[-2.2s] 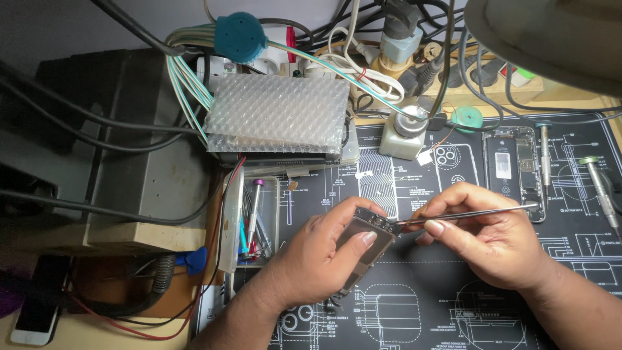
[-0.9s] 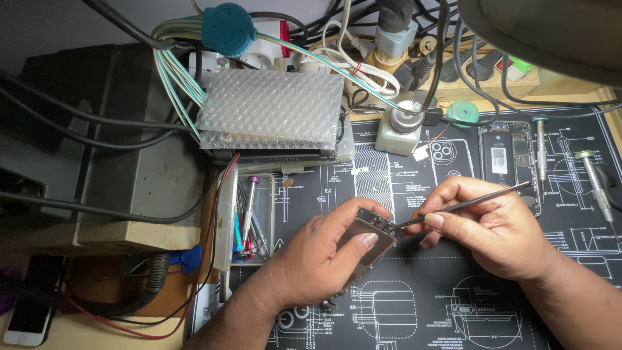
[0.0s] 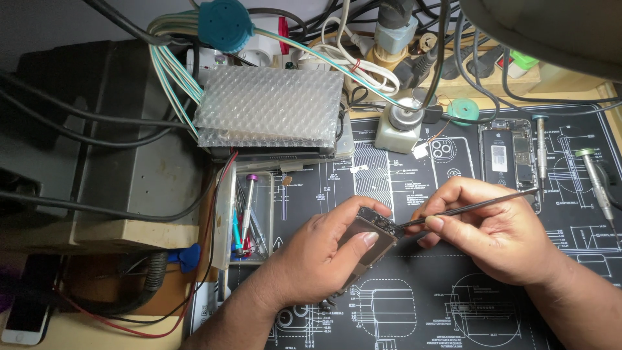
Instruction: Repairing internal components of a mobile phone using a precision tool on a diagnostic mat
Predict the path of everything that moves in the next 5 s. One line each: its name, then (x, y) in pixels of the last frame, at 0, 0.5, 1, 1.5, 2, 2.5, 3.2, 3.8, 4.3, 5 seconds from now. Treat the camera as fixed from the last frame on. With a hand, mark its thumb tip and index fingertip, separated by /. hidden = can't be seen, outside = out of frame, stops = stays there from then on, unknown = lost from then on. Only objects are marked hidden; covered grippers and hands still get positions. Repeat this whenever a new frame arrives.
phone screen assembly: (364, 248) (363, 247) (354, 247) (357, 253) (357, 256) (355, 261) (294, 210) (295, 216) (363, 239) (345, 215)
dark metal tweezers: (466, 208) (456, 197) (451, 197) (465, 211) (409, 249) (423, 228) (368, 199) (357, 174) (449, 170) (476, 183)
left hand: (366, 238)/(385, 218) (365, 237)/(384, 211) (366, 228)/(374, 188) (373, 227)/(378, 222) (369, 235)/(379, 222) (371, 239)/(386, 220) (284, 177)/(287, 168) (282, 184)/(288, 179) (364, 208)/(372, 200) (342, 186)/(345, 171)
right hand: (433, 220)/(428, 223) (427, 212)/(424, 211) (421, 212)/(422, 213) (445, 207)/(422, 212) (393, 237)/(375, 223) (403, 229)/(396, 228) (373, 207)/(363, 195) (351, 184)/(350, 174) (437, 184)/(416, 199) (452, 192)/(431, 190)

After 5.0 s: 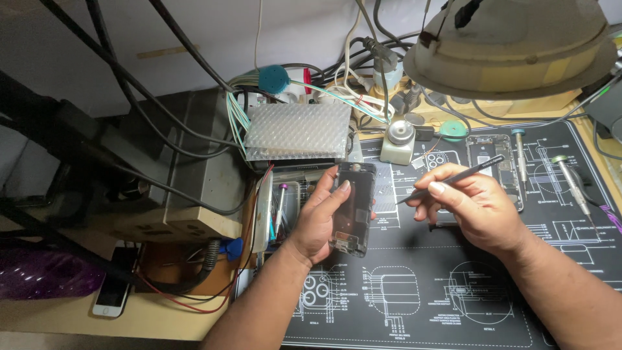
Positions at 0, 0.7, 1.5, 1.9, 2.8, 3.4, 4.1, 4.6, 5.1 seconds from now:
phone screen assembly: (353, 209) (382, 263) (369, 236) (366, 223) stops
dark metal tweezers: (451, 180) (441, 179) (427, 175) (443, 187) (427, 189) (426, 202) (432, 188) (427, 190) (424, 196)
left hand: (350, 186)/(352, 177) (383, 260)/(387, 195) (376, 216)/(379, 197) (366, 205)/(371, 187) (368, 204)/(374, 189) (364, 201)/(371, 192) stops
right hand: (433, 188)/(418, 188) (430, 189)/(414, 196) (428, 190)/(423, 200) (431, 187)/(439, 186) (424, 191)/(412, 183) (415, 207)/(403, 200) (428, 193)/(416, 183) (421, 195)/(409, 184) (416, 202)/(402, 192)

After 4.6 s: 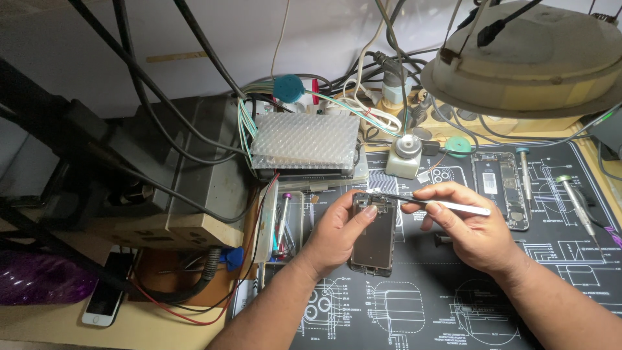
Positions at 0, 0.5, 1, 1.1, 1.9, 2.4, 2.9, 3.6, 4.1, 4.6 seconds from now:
dark metal tweezers: (435, 203) (432, 209) (430, 227) (430, 227) (439, 217) (438, 216) (439, 216) (440, 217) (441, 220) (448, 217)
left hand: (374, 208)/(380, 203) (373, 209)/(380, 199) (366, 203)/(369, 207) (365, 203)/(368, 209) (368, 208)/(371, 213) (367, 207)/(371, 214) (366, 207)/(370, 215) (366, 208)/(373, 209) (368, 211)/(373, 212) (371, 215)/(377, 218)
right hand: (430, 208)/(417, 197) (424, 215)/(410, 204) (414, 232)/(401, 220) (415, 233)/(402, 221) (428, 226)/(415, 211) (431, 223)/(415, 209) (432, 222)/(418, 210) (432, 221)/(419, 213) (432, 225)/(418, 213) (440, 223)/(426, 216)

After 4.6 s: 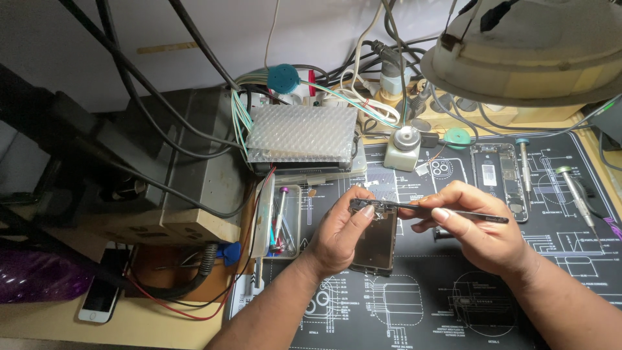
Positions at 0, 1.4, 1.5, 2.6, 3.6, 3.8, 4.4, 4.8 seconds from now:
phone screen assembly: (373, 235) (374, 235) (374, 235) (330, 210) (348, 219) (346, 221) (353, 221) (353, 221)
dark metal tweezers: (447, 211) (447, 210) (446, 210) (392, 191) (431, 181) (421, 190) (420, 196) (415, 195)
left hand: (369, 209)/(375, 212) (369, 209)/(378, 204) (369, 209)/(377, 203) (315, 188)/(318, 179) (336, 187)/(342, 192) (341, 185)/(341, 192) (346, 195)/(348, 195) (349, 194)/(353, 194)
right hand: (439, 217)/(425, 210) (439, 218)/(425, 205) (437, 216)/(424, 205) (383, 193)/(376, 191) (420, 189)/(417, 177) (410, 200)/(406, 190) (404, 204)/(398, 193) (398, 199)/(393, 190)

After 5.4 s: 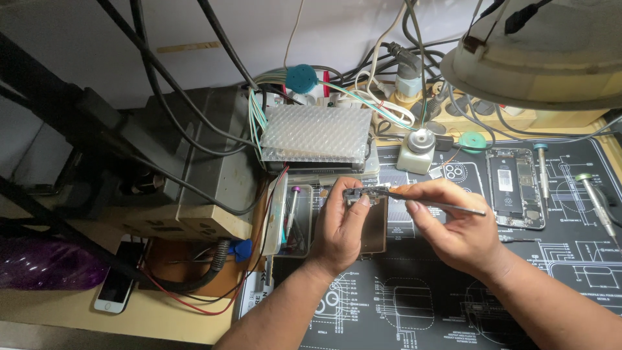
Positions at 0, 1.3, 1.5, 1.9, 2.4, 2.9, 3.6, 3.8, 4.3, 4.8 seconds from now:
dark metal tweezers: (428, 202) (432, 197) (427, 200) (432, 207) (430, 217) (433, 203) (431, 195) stops
right hand: (408, 200)/(403, 193) (415, 202)/(410, 194) (410, 206)/(406, 197) (415, 207)/(411, 199) (402, 214)/(400, 205) (412, 202)/(406, 198) (416, 199)/(411, 195) (412, 200)/(405, 196) (414, 199)/(408, 194) (418, 196)/(413, 191)

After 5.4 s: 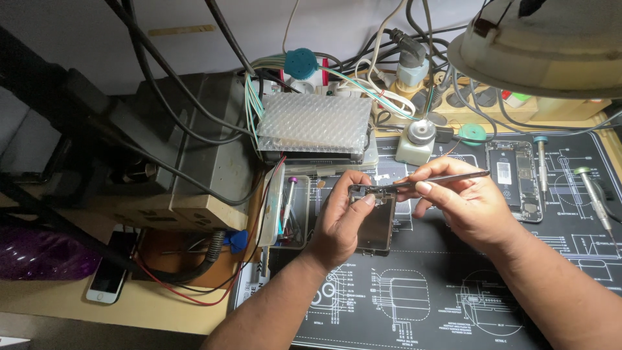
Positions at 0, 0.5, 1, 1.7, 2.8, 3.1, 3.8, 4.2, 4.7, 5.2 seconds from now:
phone screen assembly: (373, 220) (375, 221) (373, 219) (372, 218) (373, 218) (375, 218) (386, 225) (389, 228) stops
dark metal tweezers: (432, 180) (435, 182) (435, 181) (430, 186) (440, 177) (442, 180) (460, 193) (465, 198) (472, 190) (477, 196)
left hand: (369, 199)/(371, 193) (369, 200)/(372, 193) (367, 198)/(370, 192) (361, 202)/(364, 180) (367, 194)/(369, 187) (370, 198)/(374, 191) (381, 214)/(390, 203) (382, 219)/(394, 207) (384, 225)/(400, 218) (381, 221)/(398, 212)
right hand: (421, 188)/(416, 182) (423, 191)/(418, 185) (425, 192)/(420, 180) (418, 196)/(411, 185) (427, 186)/(426, 177) (429, 189)/(426, 179) (435, 200)/(432, 195) (439, 204)/(432, 201) (447, 200)/(433, 197) (448, 207)/(441, 202)

